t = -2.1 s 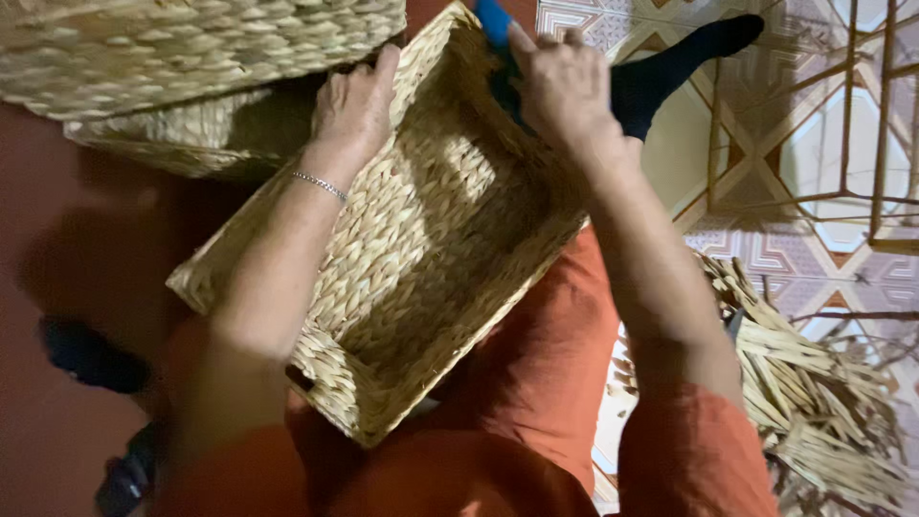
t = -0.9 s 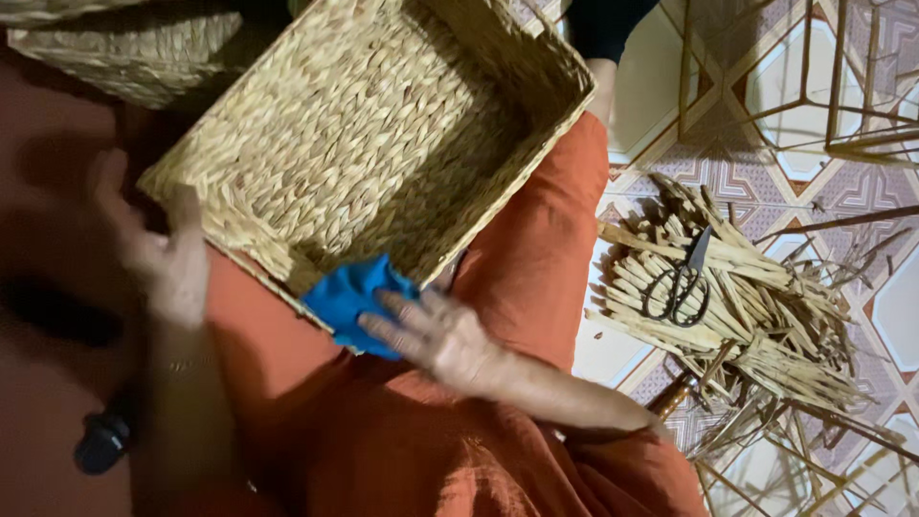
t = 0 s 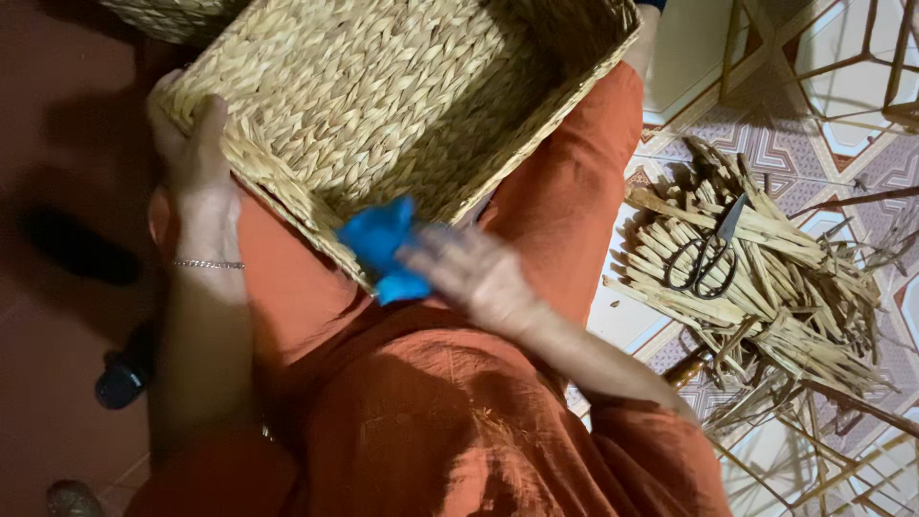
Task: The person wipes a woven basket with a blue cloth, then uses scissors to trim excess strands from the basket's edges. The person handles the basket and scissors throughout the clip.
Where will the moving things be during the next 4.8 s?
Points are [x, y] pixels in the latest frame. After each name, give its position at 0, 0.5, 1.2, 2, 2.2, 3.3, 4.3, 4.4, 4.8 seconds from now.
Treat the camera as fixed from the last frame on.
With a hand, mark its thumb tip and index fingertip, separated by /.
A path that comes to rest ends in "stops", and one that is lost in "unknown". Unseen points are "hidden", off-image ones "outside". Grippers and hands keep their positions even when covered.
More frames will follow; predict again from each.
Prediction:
rectangular woven basket: [395, 93] [411, 106] [391, 98] [419, 102] [422, 97] [451, 105] [469, 127] [455, 122] [443, 152]
blue cloth: [383, 248] [597, 139] [583, 97] [436, 160] [526, 85] [391, 212] [516, 217] [641, 183] outside
left hand: [213, 102]/[177, 74] [217, 128]/[197, 76] [242, 183]/[233, 143] [288, 218]/[282, 187] [295, 223]/[283, 188] [302, 240]/[291, 195] [332, 266]/[309, 206] [349, 280]/[309, 212] [372, 293]/[349, 255]
right hand: [430, 292]/[407, 252] [606, 157]/[626, 129] [592, 118]/[611, 74] [488, 184]/[466, 172] [550, 117]/[537, 94] [432, 248]/[419, 239] [549, 231]/[526, 191] [656, 219]/[673, 163] outside

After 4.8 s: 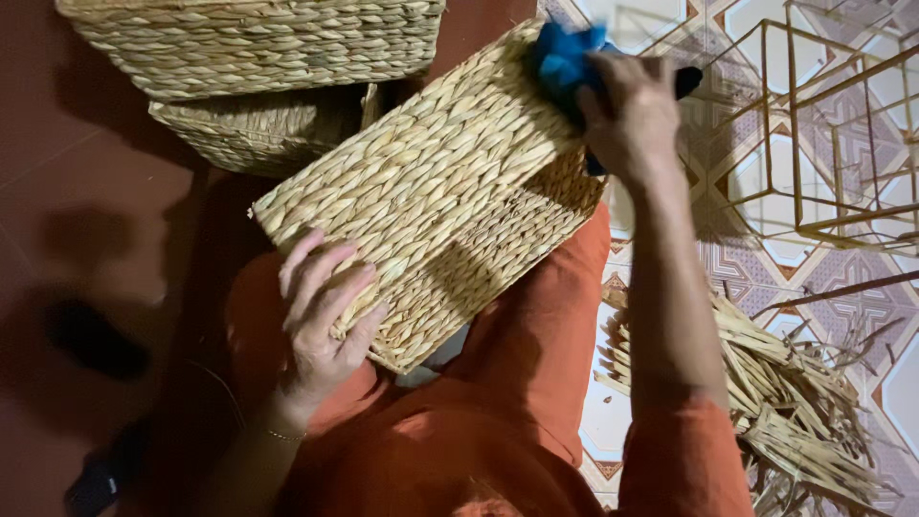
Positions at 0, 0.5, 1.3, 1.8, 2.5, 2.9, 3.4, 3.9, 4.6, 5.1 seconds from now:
rectangular woven basket: [438, 194] [463, 195] [461, 200] [481, 222] [503, 210] [514, 205] [515, 205] [509, 206] [502, 216] [489, 216]
blue cloth: [572, 72] [383, 247] [394, 253] [418, 301] [478, 321] [465, 317] [470, 314] [456, 319] [461, 326] [415, 308]
left hand: [383, 301]/[369, 266] [385, 341]/[346, 282] [323, 360]/[317, 297] [327, 264]/[309, 233] [487, 271]/[485, 259] [553, 245]/[540, 238] [546, 245]/[547, 236] [540, 233]/[565, 224] [527, 280]/[562, 255] [311, 254]/[291, 205]
right hand: [592, 88]/[595, 45] [443, 295]/[406, 260] [415, 328]/[389, 270] [434, 379]/[417, 326] [450, 385]/[430, 333] [449, 381]/[431, 327] [449, 376]/[433, 320] [447, 377]/[430, 327] [441, 385]/[423, 339] [423, 376]/[410, 329]

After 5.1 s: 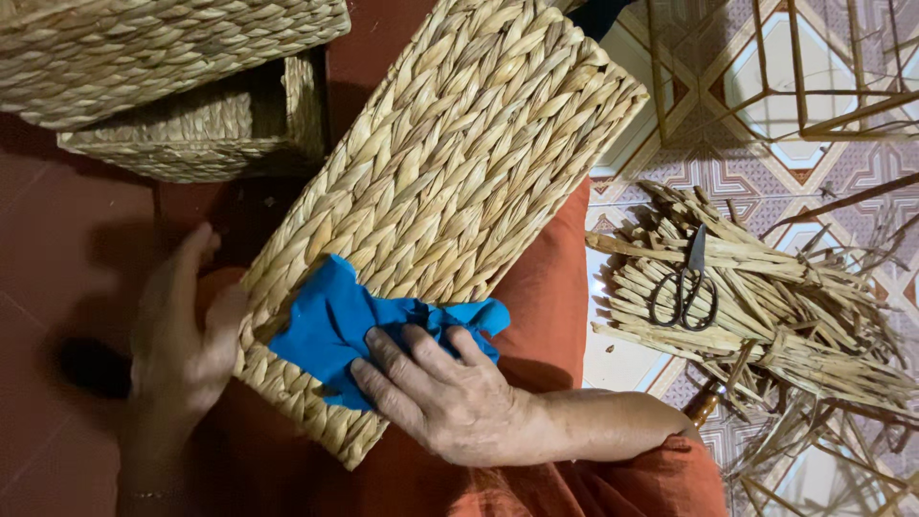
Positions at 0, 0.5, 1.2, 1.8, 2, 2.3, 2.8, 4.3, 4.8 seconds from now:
rectangular woven basket: [438, 208] [419, 217] [431, 206] [432, 218] [442, 214] [442, 223] [424, 205] [487, 229] [503, 202]
blue cloth: [366, 330] [531, 75] [298, 310] [303, 284] [281, 329] [531, 28] [280, 288] [704, 178] [696, 196]
left hand: [244, 280]/[210, 227] [248, 288]/[241, 253] [233, 279]/[241, 253] [224, 275]/[253, 254] [237, 282]/[256, 256] [250, 281]/[263, 258] [173, 289]/[228, 245] [272, 383]/[259, 303] [321, 359]/[320, 316]
right hand: [386, 403]/[362, 358] [589, 127]/[565, 96] [371, 338]/[343, 319] [386, 342]/[345, 311] [353, 356]/[300, 352] [571, 80]/[558, 42] [362, 348]/[323, 329] [718, 147]/[708, 131] [709, 181]/[704, 161]

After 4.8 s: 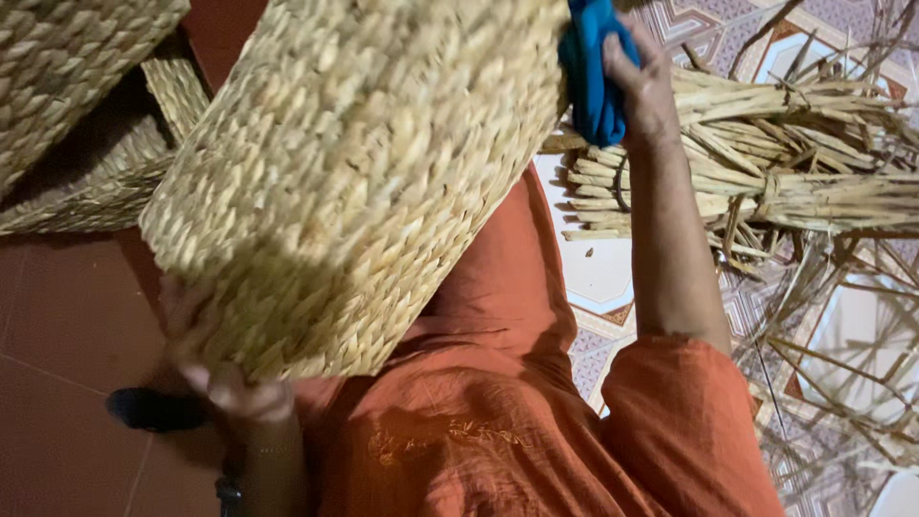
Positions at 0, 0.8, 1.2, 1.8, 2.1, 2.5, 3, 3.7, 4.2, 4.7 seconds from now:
rectangular woven basket: [373, 158] [374, 169] [389, 164] [400, 151] [357, 173] [383, 146] [351, 165] [332, 177] [328, 179] [327, 184]
blue cloth: [596, 69] [554, 19] [541, 14] [537, 18] [440, 54] [397, 99] [413, 104] stops
black metal scissors: [625, 180] [625, 180] [625, 180] [625, 180] [625, 180] [625, 180] [625, 180] [658, 120] [695, 139] [630, 202]
left hand: [241, 369]/[215, 332] [318, 355]/[307, 300] [338, 355]/[319, 342] [344, 348]/[332, 349] [331, 358]/[327, 358] [343, 343]/[353, 341] [334, 348]/[323, 349] [324, 356]/[308, 351] [306, 355]/[299, 353] [317, 361]/[306, 363]
right hand: [605, 47]/[597, 26] [544, 66]/[540, 22] [563, 64]/[555, 28] [562, 63]/[548, 57] [439, 130]/[422, 78] [410, 177]/[392, 111] [560, 68]/[552, 31] [660, 120]/[661, 95] [699, 115]/[704, 114] [659, 187]/[602, 180]

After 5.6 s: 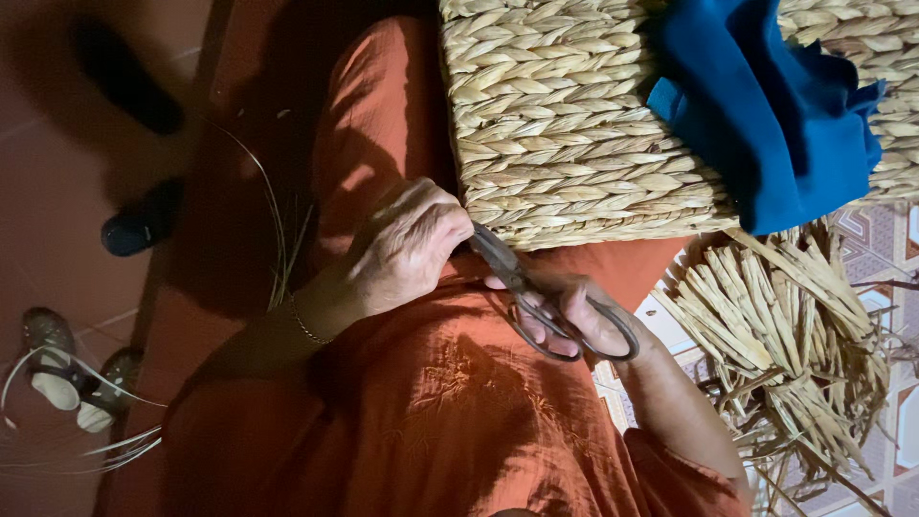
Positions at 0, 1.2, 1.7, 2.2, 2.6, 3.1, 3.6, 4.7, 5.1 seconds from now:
rectangular woven basket: [675, 101] [666, 94] [670, 96] [670, 98] [686, 99] [672, 99] [677, 102] [712, 113] [729, 140]
black metal scissors: [543, 299] [574, 315] [535, 309] [525, 301] [523, 315] [545, 314] [538, 307] [639, 337] [757, 328]
left hand: [468, 232]/[463, 231] [467, 237]/[461, 235] [467, 237]/[458, 240] [474, 232]/[461, 239] [442, 225]/[441, 235] [472, 231]/[466, 231] [473, 233]/[466, 237] [532, 242]/[539, 164] [576, 242]/[606, 192]
right hand: [584, 296]/[494, 282] [583, 316]/[548, 319] [526, 330]/[511, 265] [508, 312]/[502, 263] [500, 342]/[504, 270] [529, 341]/[516, 276] [522, 317]/[509, 266] [615, 358]/[641, 291] [761, 320]/[805, 320]

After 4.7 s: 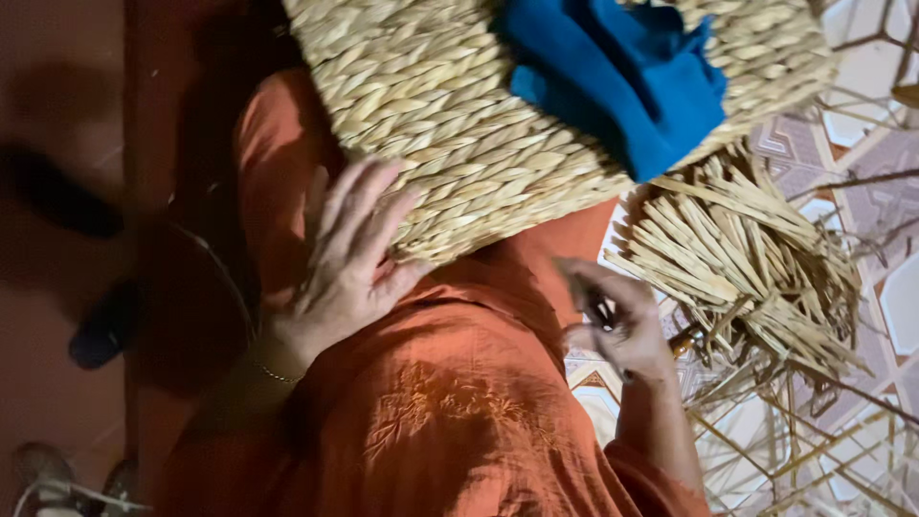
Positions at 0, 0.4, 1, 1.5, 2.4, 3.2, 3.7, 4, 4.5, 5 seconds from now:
rectangular woven basket: [546, 86] [585, 102] [602, 115] [636, 137] [548, 124] [539, 102] [552, 104] [557, 98] [551, 102] [546, 109]
blue cloth: [620, 79] [620, 79] [598, 98] [584, 108] [642, 92] [476, 95] [465, 84] [513, 66] [457, 108] [680, 43]
black metal scissors: [596, 304] [721, 258] [726, 233] [713, 269] [713, 269] [713, 269] [713, 269] [713, 269] [713, 269] hidden
left hand: [434, 254]/[412, 180] [481, 240]/[490, 185] [613, 196]/[690, 93] [569, 144]/[552, 71] [343, 96]/[286, 37] [330, 59]/[281, 15] [351, 69]/[300, 6] [344, 46]/[302, 11] [325, 51]/[352, 27] [317, 51]/[295, 24]
right hand: [563, 336]/[571, 264] [717, 250]/[759, 237] [729, 229]/[746, 220] [563, 324]/[734, 213] [704, 114]/[706, 66] [509, 151]/[492, 116] [489, 153]/[469, 97] [549, 105]/[561, 100] [490, 180]/[459, 133] [721, 97]/[734, 68]

